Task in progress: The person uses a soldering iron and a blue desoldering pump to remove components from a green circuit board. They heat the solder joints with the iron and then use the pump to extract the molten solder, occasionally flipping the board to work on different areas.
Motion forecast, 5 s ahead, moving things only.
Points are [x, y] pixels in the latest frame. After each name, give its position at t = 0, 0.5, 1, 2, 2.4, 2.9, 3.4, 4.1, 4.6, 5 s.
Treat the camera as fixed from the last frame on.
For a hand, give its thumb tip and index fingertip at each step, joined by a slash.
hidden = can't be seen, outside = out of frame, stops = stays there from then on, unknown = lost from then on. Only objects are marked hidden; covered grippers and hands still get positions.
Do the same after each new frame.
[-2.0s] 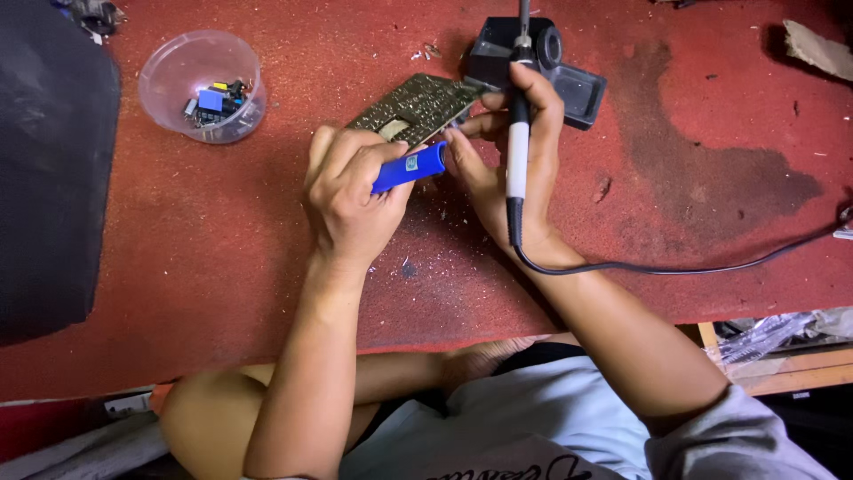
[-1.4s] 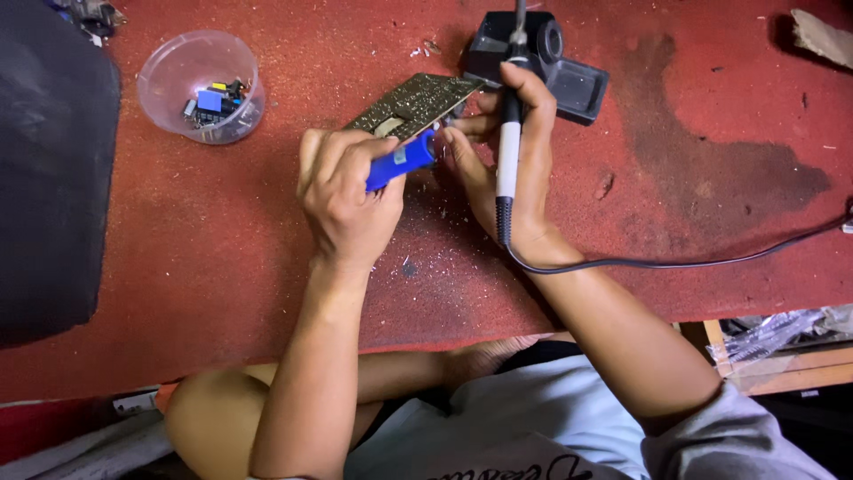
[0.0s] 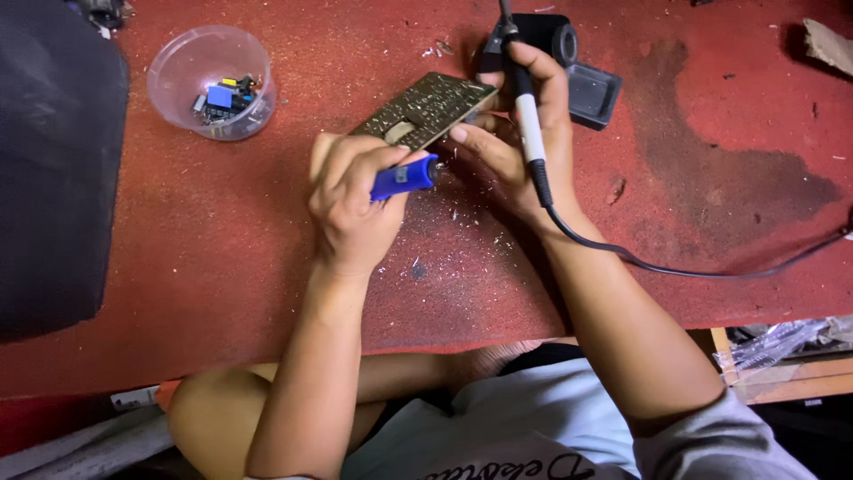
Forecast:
green circuit board: [421, 115] [424, 121] [419, 118] [422, 120] [423, 121] [426, 137] stops
black and white soldering iron: [525, 104] [523, 117] [518, 118] [524, 131] [521, 132] [633, 154] [628, 175] [612, 180] [606, 190] [585, 220]
blue desoldering pump: [381, 184] [382, 188] [378, 186] [388, 190] [384, 188] [403, 209] [408, 213] stops
left hand: [423, 154]/[401, 155] [425, 156]/[404, 159] [417, 157]/[399, 157] [423, 153]/[405, 153] [423, 149]/[406, 155] [442, 178]/[434, 190] [432, 206]/[429, 209] [434, 216]/[430, 213] [436, 214]/[436, 208] [437, 208]/[432, 211]
right hand: [453, 132]/[512, 53] [467, 130]/[512, 69] [453, 139]/[511, 69] [455, 139]/[527, 83] [457, 137]/[524, 88] [595, 137]/[597, 103] [598, 160]/[575, 161] [579, 169]/[561, 166] [552, 178]/[556, 174] [528, 207]/[530, 190]

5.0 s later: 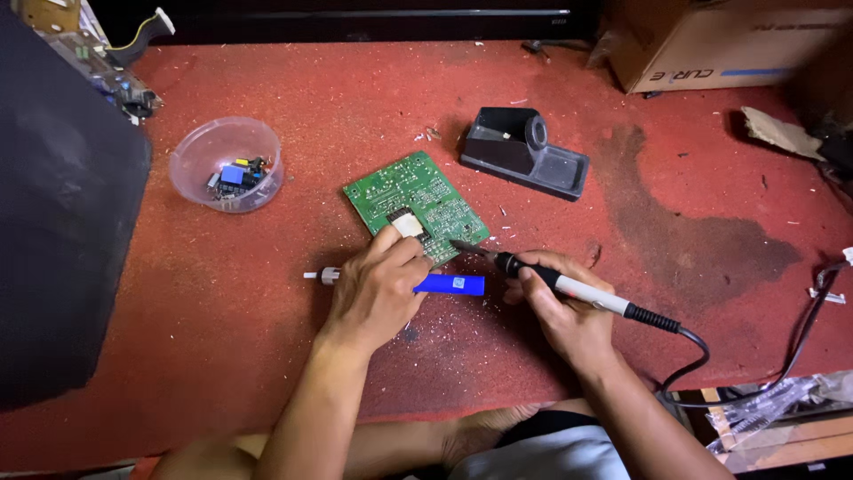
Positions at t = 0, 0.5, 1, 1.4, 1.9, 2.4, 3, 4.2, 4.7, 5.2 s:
black and white soldering iron: [564, 284] [573, 282] [569, 286] [568, 290] [565, 295] [555, 307] [549, 313] [537, 327] stops
right hand: [512, 272]/[512, 258] [517, 273]/[514, 260] [517, 275]/[515, 263] [519, 276]/[517, 267] [520, 280]/[516, 270] [513, 287]/[510, 272] [509, 295]/[512, 276] [497, 305]/[494, 287] stops

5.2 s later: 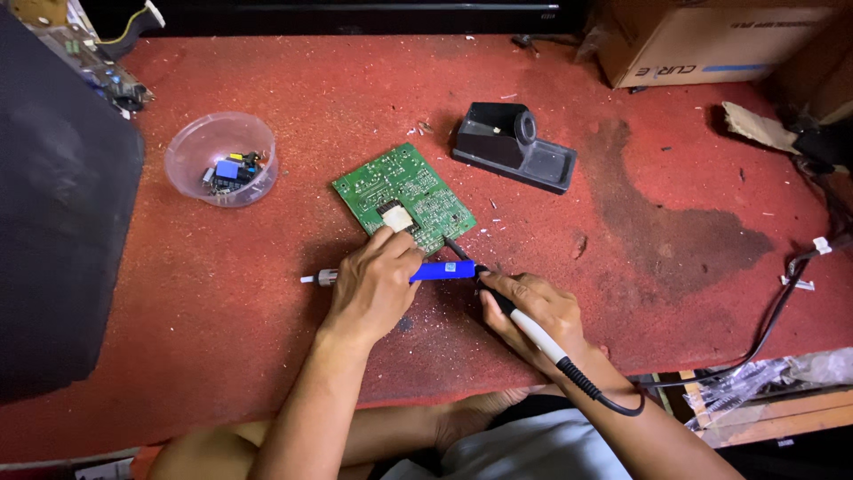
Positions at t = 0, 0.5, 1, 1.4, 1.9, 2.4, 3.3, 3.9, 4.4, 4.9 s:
black and white soldering iron: [520, 319] [516, 320] [528, 308] [539, 294] [535, 299] [532, 303] [531, 298] [537, 303] [535, 304] [550, 284]
right hand: [483, 298]/[479, 277] [480, 300]/[478, 281] [491, 293]/[489, 270] [500, 279]/[500, 262] [496, 283]/[498, 266] [492, 285]/[492, 269] [492, 278]/[496, 265] [498, 288]/[499, 272] [495, 288]/[495, 271] [510, 275]/[511, 257]

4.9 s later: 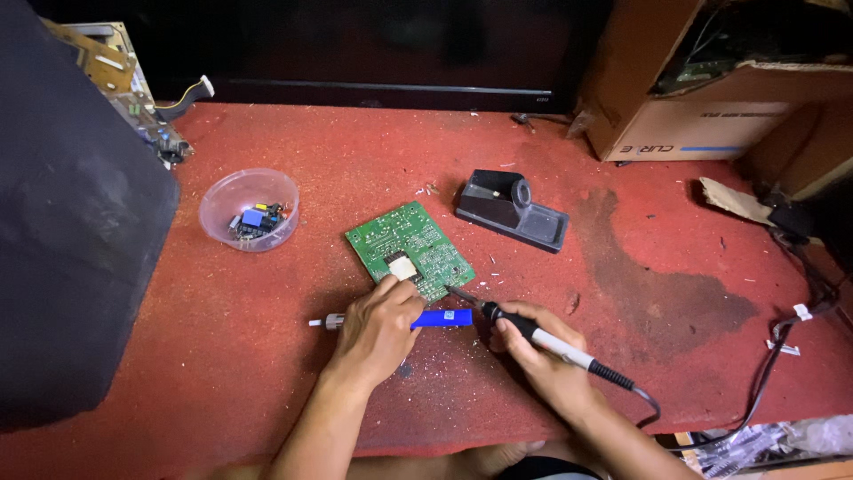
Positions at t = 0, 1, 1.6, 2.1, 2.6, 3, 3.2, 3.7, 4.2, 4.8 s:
black and white soldering iron: [540, 336] [524, 359] [521, 354] [522, 355] [522, 360] [519, 358] [519, 362] [522, 358] [515, 353] [519, 360]
right hand: [503, 325]/[504, 309] [485, 344]/[487, 321] [484, 340]/[485, 318] [483, 338]/[486, 320] [482, 344]/[486, 324] [482, 345]/[487, 322] [481, 350]/[485, 324] [485, 345]/[487, 322] [479, 332]/[485, 318] [482, 345]/[485, 322]

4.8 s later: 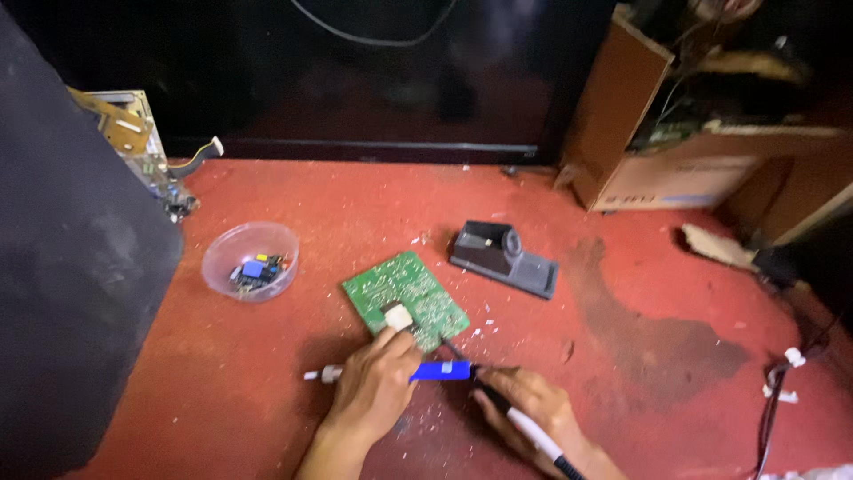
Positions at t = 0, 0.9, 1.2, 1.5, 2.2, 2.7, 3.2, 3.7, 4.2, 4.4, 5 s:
black and white soldering iron: [516, 416] [517, 418] [516, 417] [517, 417] [516, 415] [557, 342] [542, 332] stops
blue desoldering pump: [395, 372] [394, 374] [394, 374] [394, 375] [393, 375] [380, 374] [301, 292] [346, 293] [350, 301] [351, 305] [333, 312]
left hand: [413, 374]/[411, 372] [407, 374]/[407, 374] [408, 376]/[407, 376] [408, 378]/[407, 375] [407, 377]/[405, 375] [405, 377]/[404, 376] [271, 259]/[309, 257] [324, 272]/[339, 253] [330, 271]/[348, 254] [329, 273]/[346, 257] [320, 288]/[329, 268]
right hand: [478, 400]/[480, 376] [478, 401]/[480, 376] [477, 401]/[479, 376] [477, 399]/[479, 377] [477, 401]/[479, 378] [519, 333]/[512, 334] [506, 326]/[500, 328] stops

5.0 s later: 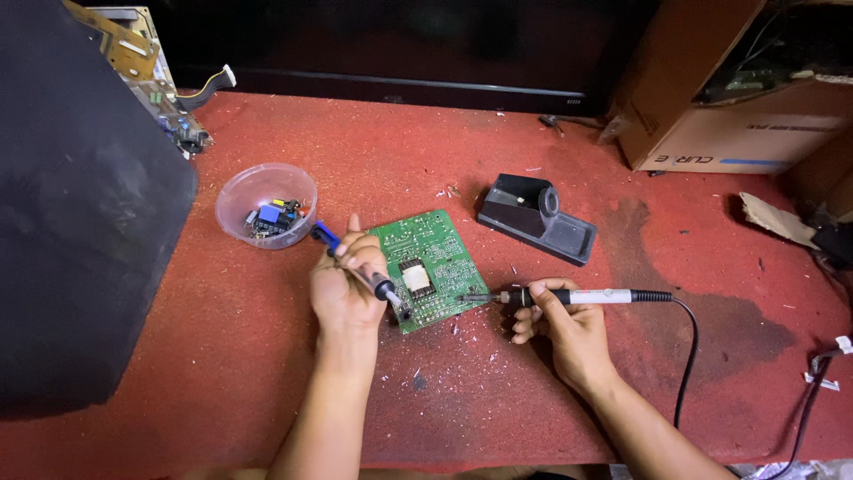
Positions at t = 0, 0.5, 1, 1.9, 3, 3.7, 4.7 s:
black and white soldering iron: [572, 296] [571, 296] [572, 296] [575, 298] [570, 342] [564, 347] [601, 337]
blue desoldering pump: [353, 264] [370, 269] [392, 293] [387, 248] [387, 245] [391, 247] [454, 259]
left hand: [340, 238]/[350, 216] [280, 250]/[365, 270] [332, 235]/[399, 300] [369, 222]/[368, 196] [366, 225]/[366, 203] [371, 226]/[370, 204] [475, 264]/[464, 224]
right hand: [535, 288]/[531, 288] [533, 287]/[529, 288] [531, 287]/[529, 288] [534, 290]/[531, 291] [521, 327]/[521, 318] [516, 333]/[518, 326] [551, 315]/[557, 304]

